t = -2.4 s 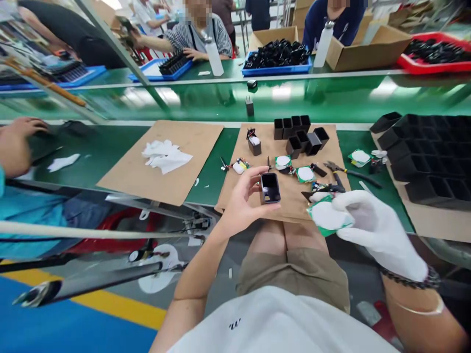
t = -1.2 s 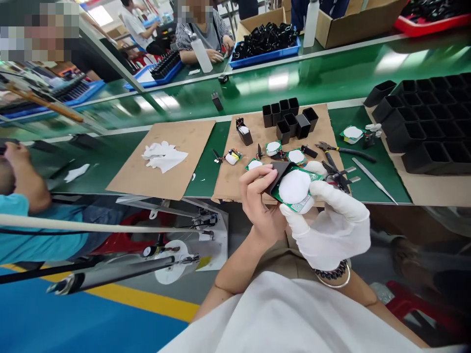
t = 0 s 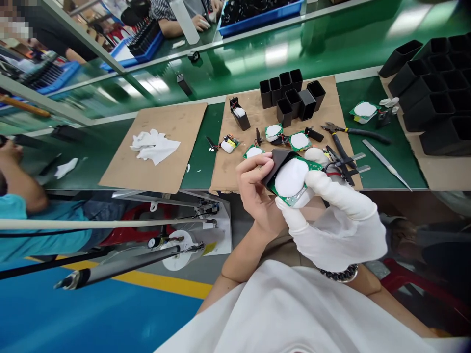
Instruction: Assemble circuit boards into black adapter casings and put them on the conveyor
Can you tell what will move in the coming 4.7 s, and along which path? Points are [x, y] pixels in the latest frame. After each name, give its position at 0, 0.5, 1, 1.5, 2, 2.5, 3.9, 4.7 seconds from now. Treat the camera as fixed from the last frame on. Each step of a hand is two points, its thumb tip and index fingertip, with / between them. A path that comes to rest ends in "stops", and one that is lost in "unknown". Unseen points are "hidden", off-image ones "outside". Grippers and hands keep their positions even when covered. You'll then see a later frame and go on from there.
black adapter casing: [277, 167] [279, 163] [285, 176] [300, 179] [286, 156] [254, 149] [253, 155] [258, 151]
green circuit board with white pad and plug cap: [291, 178] [288, 175] [289, 179] [300, 182] hidden hidden hidden hidden
left hand: [287, 173]/[279, 169] [282, 173]/[280, 168] [299, 196]/[275, 177] [304, 203]/[291, 171] [298, 171]/[293, 153] [290, 175]/[282, 157] [281, 184]/[274, 159] [270, 181]/[260, 161]
right hand: [286, 198]/[289, 176] [284, 191]/[282, 168] [294, 204]/[286, 167] [311, 171]/[307, 154] [299, 162]/[303, 153] [287, 164]/[291, 156] [274, 172]/[270, 161] [281, 163]/[283, 150]

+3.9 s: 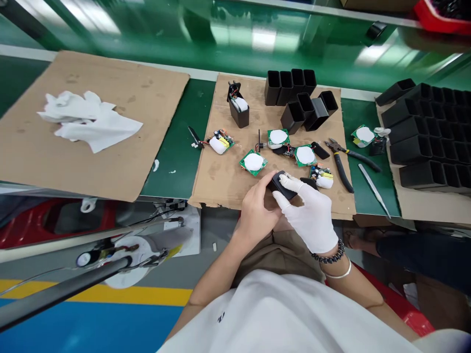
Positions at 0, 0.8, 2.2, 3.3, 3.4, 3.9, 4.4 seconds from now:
black adapter casing: [280, 185] [296, 187] [371, 19] [364, 34] stops
black adapter casing: [328, 104] [328, 104] [328, 104] [315, 199] [312, 216] [290, 232] [290, 240]
left hand: [281, 200]/[279, 173] [272, 199]/[264, 175] [249, 175]/[253, 175] [293, 211]/[284, 173] [320, 240]/[305, 181] [302, 243]/[297, 212] [302, 252]/[299, 213]
right hand: [280, 190]/[276, 177] [296, 186]/[294, 168] [360, 3]/[351, 12] unknown

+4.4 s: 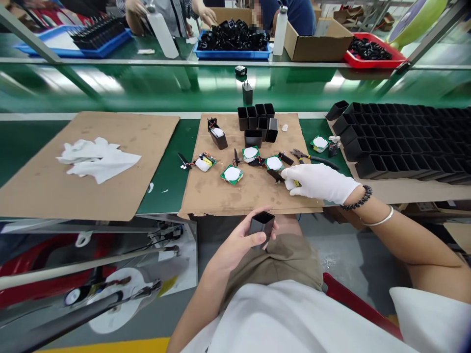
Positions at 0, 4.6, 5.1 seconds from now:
black adapter casing: [261, 228] [266, 205] [255, 205]
green circuit board with white pad and plug cap: [292, 182] [281, 205] [271, 204]
left hand: [267, 234]/[271, 209] [281, 234]/[267, 189] [272, 226]/[256, 186]
right hand: [292, 186]/[286, 184] [285, 210]/[305, 208] [271, 217]/[280, 219]

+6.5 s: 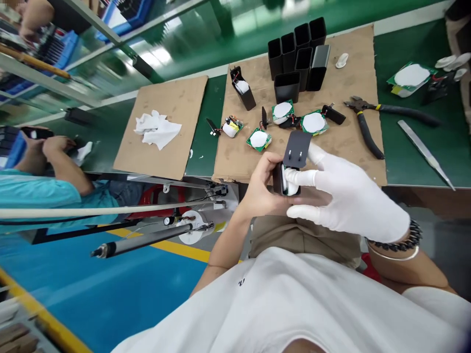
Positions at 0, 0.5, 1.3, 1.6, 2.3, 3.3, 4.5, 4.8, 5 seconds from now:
black adapter casing: [281, 180] [284, 186] [292, 156] [299, 146] [292, 157] [294, 153] [297, 168] [297, 169] [301, 169]
green circuit board with white pad and plug cap: [291, 181] [288, 185] hidden hidden hidden hidden [300, 167] [301, 169] [305, 171]
left hand: [307, 210]/[285, 166] [300, 212]/[294, 173] [308, 163]/[293, 138] [281, 174]/[266, 147] [299, 173]/[290, 139] [302, 169]/[298, 134] [302, 186]/[307, 154] stops
right hand: [294, 198]/[297, 193] [308, 177]/[306, 164] [294, 159]/[290, 146] [299, 158]/[293, 141] [297, 169]/[286, 148] [293, 171]/[287, 133] [289, 177]/[296, 143] [296, 170]/[289, 138] [293, 181]/[289, 135]

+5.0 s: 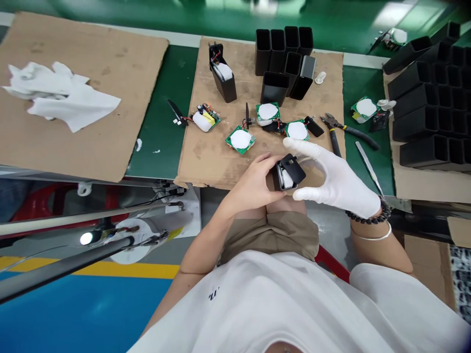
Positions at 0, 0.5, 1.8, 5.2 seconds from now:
green circuit board with white pad and plug cap: [394, 38] [394, 38] [394, 38] [324, 85]
left hand: [283, 192]/[289, 161] [283, 192]/[290, 162] [297, 179]/[290, 149] unknown
right hand: [285, 192]/[281, 142] [281, 183]/[269, 146] [289, 174]/[288, 155] [340, 50]/[311, 99]

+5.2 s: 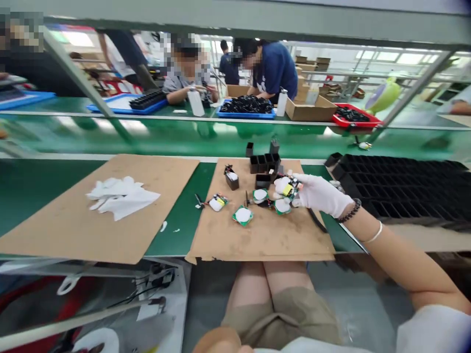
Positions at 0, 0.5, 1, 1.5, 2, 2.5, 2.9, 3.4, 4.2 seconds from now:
black adapter casing: [263, 181] [263, 181] [263, 181] [263, 181] [267, 180] [270, 178] [298, 234] [297, 242] [301, 242]
green circuit board with white pad and plug cap: [286, 186] [302, 236] [306, 226] [305, 226] [324, 229] [331, 229] [332, 235] [325, 249] [323, 249]
right hand: [289, 173]/[283, 191] [297, 226]/[296, 237] [305, 220]/[308, 219] [306, 228]/[302, 231] [327, 215]/[310, 209] [341, 225]/[325, 218] [347, 248]/[346, 225] [329, 271]/[342, 256] [318, 271]/[333, 252]

